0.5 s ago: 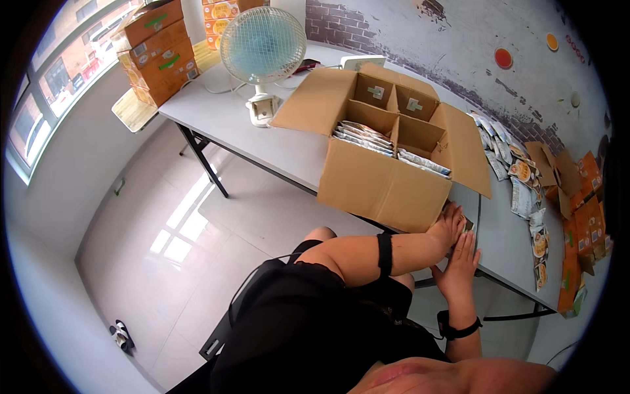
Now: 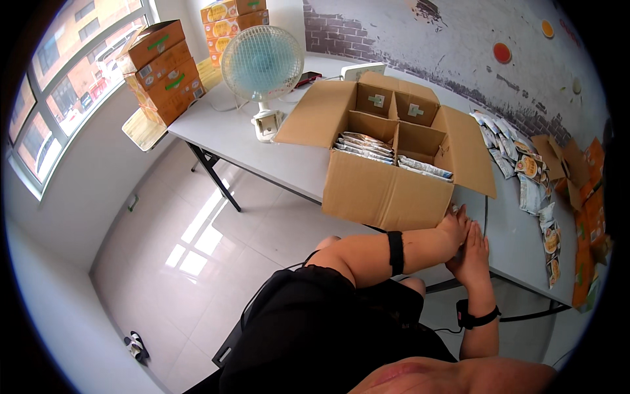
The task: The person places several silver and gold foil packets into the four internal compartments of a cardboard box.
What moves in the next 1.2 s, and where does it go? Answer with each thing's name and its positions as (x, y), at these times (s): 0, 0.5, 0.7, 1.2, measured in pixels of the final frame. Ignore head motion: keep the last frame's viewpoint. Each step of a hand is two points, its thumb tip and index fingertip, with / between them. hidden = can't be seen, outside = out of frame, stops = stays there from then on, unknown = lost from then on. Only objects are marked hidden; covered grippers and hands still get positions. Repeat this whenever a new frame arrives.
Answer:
silver and gold foil packet: (460, 221) (461, 223) (462, 226) (458, 235)
left hand: (445, 255)/(469, 219) (442, 253)/(469, 220) (438, 260)/(467, 229) (443, 258)/(463, 233)
right hand: (447, 260)/(473, 222) (447, 261)/(473, 226) (446, 269)/(473, 234) (448, 277)/(475, 244)

